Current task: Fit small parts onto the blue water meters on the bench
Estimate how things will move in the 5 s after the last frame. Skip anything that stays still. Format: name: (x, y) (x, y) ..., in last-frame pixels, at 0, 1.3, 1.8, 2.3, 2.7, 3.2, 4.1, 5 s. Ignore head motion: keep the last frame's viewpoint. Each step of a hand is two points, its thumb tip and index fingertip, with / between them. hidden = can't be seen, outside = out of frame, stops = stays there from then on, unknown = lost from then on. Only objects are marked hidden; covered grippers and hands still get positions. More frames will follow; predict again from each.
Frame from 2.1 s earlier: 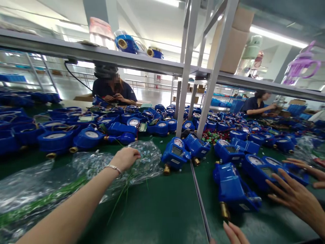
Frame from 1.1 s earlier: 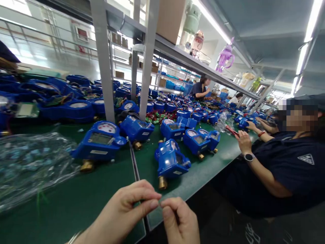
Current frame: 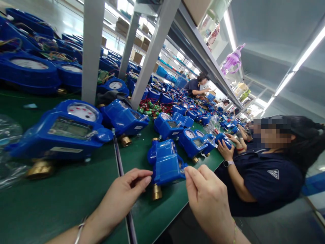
small light-blue seal with green wire: hidden (179, 199) (177, 195) (173, 198) (173, 199) (173, 199) (171, 198) (166, 199)
right hand: (190, 175)/(184, 170) (174, 202)/(174, 189) (186, 191)/(174, 186) (183, 196)/(172, 188) (180, 200)/(172, 190) (182, 200)/(173, 190) (176, 205)/(172, 187) (168, 209)/(173, 183)

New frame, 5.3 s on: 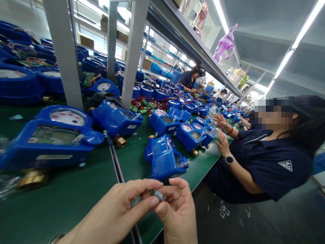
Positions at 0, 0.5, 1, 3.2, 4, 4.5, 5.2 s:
blue water meter with brass fittings: (165, 159) (165, 159) (165, 159) (165, 159) (156, 163) stops
small light-blue seal with green wire: (159, 196) (157, 195) (156, 196) (150, 190) (160, 205) (168, 194) (166, 197)
left hand: (156, 199)/(161, 189) (157, 198)/(160, 202) (156, 196)/(162, 200) (152, 185)/(142, 205) (166, 193)/(159, 214) (175, 191)/(164, 210) (175, 186)/(168, 201)
right hand: (160, 208)/(170, 184) (164, 202)/(156, 198) (160, 205)/(154, 198) (147, 202)/(136, 212) (178, 200)/(181, 180) (170, 204)/(160, 213) (170, 199)/(161, 205)

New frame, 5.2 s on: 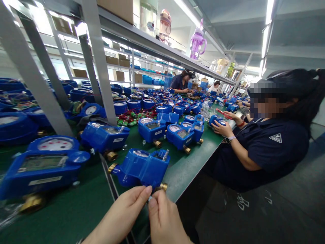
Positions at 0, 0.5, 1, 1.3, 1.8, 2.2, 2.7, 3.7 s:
blue water meter with brass fittings: (142, 169) (143, 167) (145, 165) (145, 166) (142, 170) (136, 180) (128, 179) (118, 183)
small light-blue seal with green wire: (150, 198) (153, 194) (155, 189) (153, 189) (150, 191) hidden hidden hidden
left hand: (154, 186)/(153, 201) (157, 183)/(155, 196) (160, 181)/(155, 195) (160, 183)/(147, 196) (145, 179)/(139, 192) (126, 192)/(123, 169) (97, 197)/(99, 174) outside

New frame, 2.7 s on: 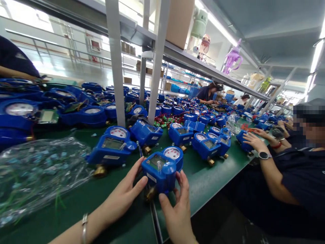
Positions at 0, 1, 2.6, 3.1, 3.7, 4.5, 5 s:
left hand: (145, 175)/(143, 159) (57, 176)/(57, 177) unknown

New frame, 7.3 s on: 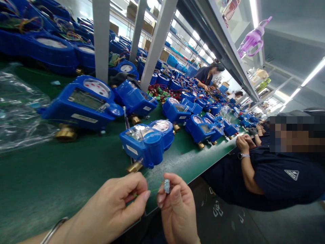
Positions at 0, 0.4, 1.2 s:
right hand: (176, 188)/(167, 178) (177, 187)/(167, 177) (173, 194)/(166, 180)

